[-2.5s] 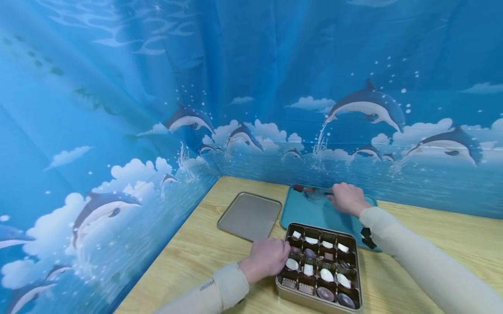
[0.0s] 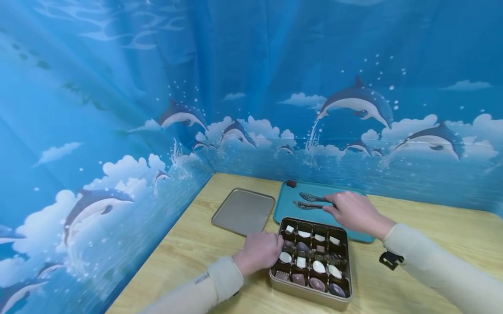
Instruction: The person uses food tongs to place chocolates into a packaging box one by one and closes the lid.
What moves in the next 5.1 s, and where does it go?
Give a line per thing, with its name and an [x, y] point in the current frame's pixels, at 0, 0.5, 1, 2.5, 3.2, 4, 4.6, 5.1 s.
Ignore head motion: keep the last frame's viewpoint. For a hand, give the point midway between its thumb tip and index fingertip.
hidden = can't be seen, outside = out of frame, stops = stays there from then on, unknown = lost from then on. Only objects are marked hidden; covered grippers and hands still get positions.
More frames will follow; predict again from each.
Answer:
metal food tongs: [322, 202] [312, 190] [308, 186] [309, 204] [311, 261] [323, 266] [375, 221] [366, 229]
dark brown chocolate: [292, 184] [292, 184] [291, 183] [291, 201] [288, 254] [281, 274] stops
right hand: [323, 204] [314, 194] [313, 194] [320, 203] [326, 254] [327, 257] [378, 221] [371, 232]

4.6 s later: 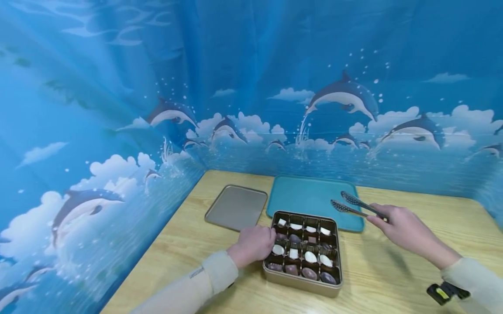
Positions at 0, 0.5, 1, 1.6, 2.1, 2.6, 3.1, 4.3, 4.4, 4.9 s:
metal food tongs: [362, 208] [353, 218] [353, 218] [360, 219] [370, 222] stops
square gold tin lid: [237, 208] [237, 208] [237, 208] [236, 206] [238, 198] [247, 160] [284, 210] [305, 249] stops
left hand: [272, 237] [271, 238] [269, 236] [252, 230] [249, 209] [240, 180] [259, 192] [290, 210] [289, 211] [284, 212]
right hand: [366, 211] [360, 222] [357, 223] [359, 225] [351, 234] [346, 234] [335, 212] [337, 221] [335, 221] [331, 221]

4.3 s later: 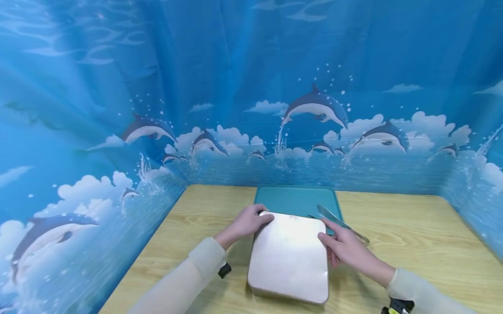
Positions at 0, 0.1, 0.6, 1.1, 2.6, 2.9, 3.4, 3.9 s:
left hand: [273, 218] [272, 220] [267, 221] [266, 221] [252, 246] [248, 280] [250, 281] [251, 268]
right hand: [317, 225] [316, 226] [312, 226] [311, 230] [324, 253] [329, 288] stops

